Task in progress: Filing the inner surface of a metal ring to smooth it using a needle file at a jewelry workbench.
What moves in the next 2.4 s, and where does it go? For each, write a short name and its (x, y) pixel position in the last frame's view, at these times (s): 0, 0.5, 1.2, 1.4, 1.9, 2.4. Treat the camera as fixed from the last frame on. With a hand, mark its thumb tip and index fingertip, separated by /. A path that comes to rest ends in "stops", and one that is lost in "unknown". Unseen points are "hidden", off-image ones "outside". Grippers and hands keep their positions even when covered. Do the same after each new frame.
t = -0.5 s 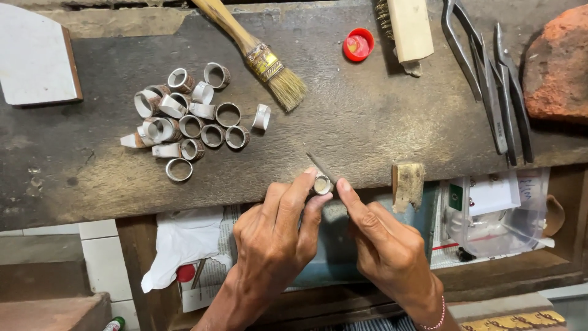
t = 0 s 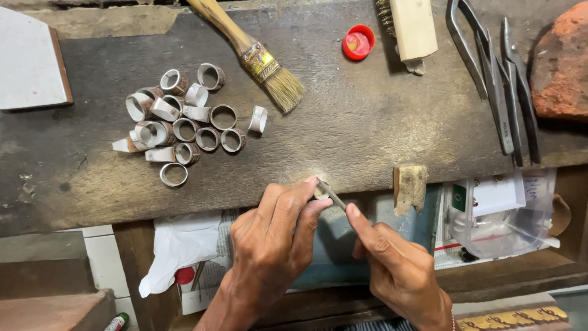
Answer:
thin steel needle file: (334, 197) (330, 193) (327, 185) (322, 183) (317, 171) (329, 188)
right hand: (367, 237)/(353, 210) (368, 233)/(348, 204) (365, 230)/(350, 202) (366, 228)/(344, 199) (352, 216)/(341, 188) (368, 236)/(350, 206)

